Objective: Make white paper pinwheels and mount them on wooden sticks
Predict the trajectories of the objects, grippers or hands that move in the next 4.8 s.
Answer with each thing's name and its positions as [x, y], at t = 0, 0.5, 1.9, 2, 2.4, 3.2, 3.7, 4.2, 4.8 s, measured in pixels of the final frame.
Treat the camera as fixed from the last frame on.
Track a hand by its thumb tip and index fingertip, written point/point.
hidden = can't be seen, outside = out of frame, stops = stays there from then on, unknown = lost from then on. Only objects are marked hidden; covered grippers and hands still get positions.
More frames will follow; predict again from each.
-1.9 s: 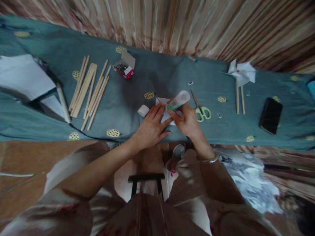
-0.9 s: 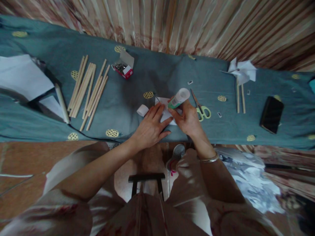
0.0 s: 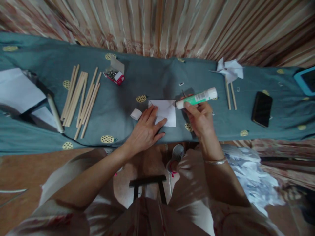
white and green glue stick: [197, 98] [199, 98] [174, 105] [173, 106] [169, 108] [126, 99] stops
white glue stick cap: [136, 115] [136, 115] [152, 113] [152, 113] [151, 114] [127, 110] [113, 107] stops
white paper square with diagonal cuts: [162, 113] [168, 114] [168, 114] [168, 114] [168, 114] [163, 113] [163, 112] [164, 112] [171, 113]
left hand: [164, 134]/[166, 121] [143, 119]/[141, 103] [156, 118]/[153, 109] [156, 118]/[154, 109] [154, 120]/[153, 110] [128, 106]/[123, 94] [153, 125]/[155, 123] [154, 124]/[156, 124] [165, 126]/[166, 125]
right hand: [184, 103]/[183, 98] [197, 96]/[187, 98] [172, 107]/[171, 105] [170, 107]/[169, 106] [164, 109]/[164, 111] [168, 122]/[165, 120] [162, 128]/[161, 121] [161, 128]/[162, 123] [167, 126]/[162, 127]

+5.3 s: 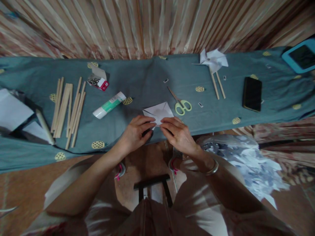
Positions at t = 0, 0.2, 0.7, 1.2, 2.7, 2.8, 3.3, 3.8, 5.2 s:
white paper square with diagonal cuts: [158, 114] [156, 113] [145, 118] [142, 117] [141, 118] [141, 118] [140, 117] [141, 118] [136, 116]
left hand: [152, 130]/[158, 126] [151, 125]/[153, 124] [144, 134]/[148, 131] [144, 137]/[148, 133] [147, 138]/[150, 133] [147, 138]/[150, 133] [151, 141]/[149, 134] [149, 137]/[150, 132] [141, 133]/[141, 126]
right hand: [163, 128]/[157, 128] [161, 126]/[156, 126] [154, 130]/[150, 130] [151, 123]/[148, 124] [150, 126]/[146, 127] [150, 125]/[146, 127] [146, 125]/[143, 127] [157, 116]/[150, 109] [157, 118]/[152, 117]

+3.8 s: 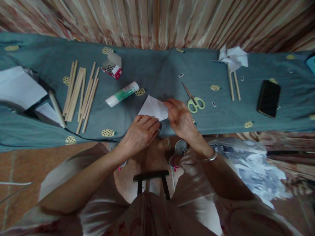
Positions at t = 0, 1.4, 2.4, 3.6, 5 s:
white paper square with diagonal cuts: [154, 110] [149, 107] [147, 104] [151, 112] [151, 112]
left hand: [159, 130]/[160, 126] [151, 125]/[152, 118] [152, 119]/[153, 116] [153, 134]/[155, 133] [156, 134]/[157, 133]
right hand: [169, 110]/[162, 103] [170, 112]/[164, 110] [156, 117]/[152, 119] [158, 120]/[155, 123] [157, 120]/[156, 123]

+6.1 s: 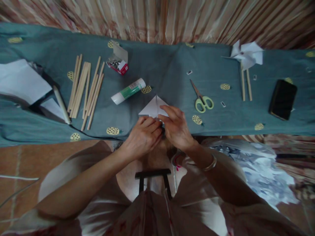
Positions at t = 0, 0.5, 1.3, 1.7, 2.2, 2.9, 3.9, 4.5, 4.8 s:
white paper square with diagonal cuts: [156, 110] [157, 111] [159, 113] [157, 115] [162, 110] [160, 111] [158, 110] stops
left hand: [162, 133]/[160, 133] [162, 131]/[162, 131] [151, 118]/[153, 117] [148, 114]/[151, 111] [150, 114]/[153, 109] [158, 128]/[160, 125] [158, 127]/[161, 123] [157, 130]/[160, 128] [158, 131]/[159, 128]
right hand: [163, 121]/[156, 119] [174, 114]/[167, 101] [176, 112]/[168, 108] [170, 119]/[163, 117] [172, 120]/[166, 121] [164, 123]/[162, 123] [163, 119]/[162, 119] [162, 116]/[160, 115] [161, 118]/[158, 116]

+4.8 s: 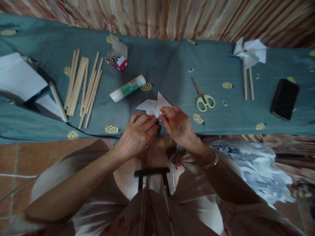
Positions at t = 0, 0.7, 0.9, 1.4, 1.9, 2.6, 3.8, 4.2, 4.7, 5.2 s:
white paper square with diagonal cuts: [156, 109] [155, 109] [155, 109] [156, 109] [155, 109] [154, 108] [158, 115] [158, 114] [160, 114] [157, 120]
left hand: [158, 130]/[159, 127] [159, 129]/[161, 127] [159, 129]/[160, 127] [160, 129]/[159, 128] [160, 129]/[159, 129] [158, 129]/[156, 131] [145, 116]/[150, 110] [147, 110]/[153, 104] [147, 107]/[155, 101] [146, 108]/[153, 105]
right hand: [161, 117]/[158, 115] [161, 115]/[158, 116] [161, 115]/[159, 117] [165, 117]/[157, 116] [165, 117]/[156, 116] [157, 117]/[153, 119] [170, 115]/[168, 106] [167, 121]/[164, 115] [173, 114]/[166, 93] [173, 124]/[169, 113]

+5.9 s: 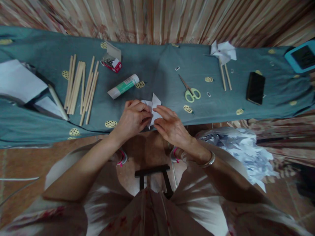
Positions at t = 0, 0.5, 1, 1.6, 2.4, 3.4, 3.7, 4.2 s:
left hand: [151, 118]/[153, 119] [151, 118]/[152, 118] [152, 120]/[153, 120] [153, 128]/[151, 130] [153, 128]/[150, 130] [153, 127]/[151, 128] [153, 127]/[151, 128] [149, 114]/[148, 116]
right hand: [155, 125]/[154, 127] [156, 118]/[155, 121] [155, 116]/[156, 119] [157, 116]/[156, 119] [156, 115]/[157, 118] [156, 119]/[148, 118] [155, 119]/[149, 117] [154, 121]/[147, 115]

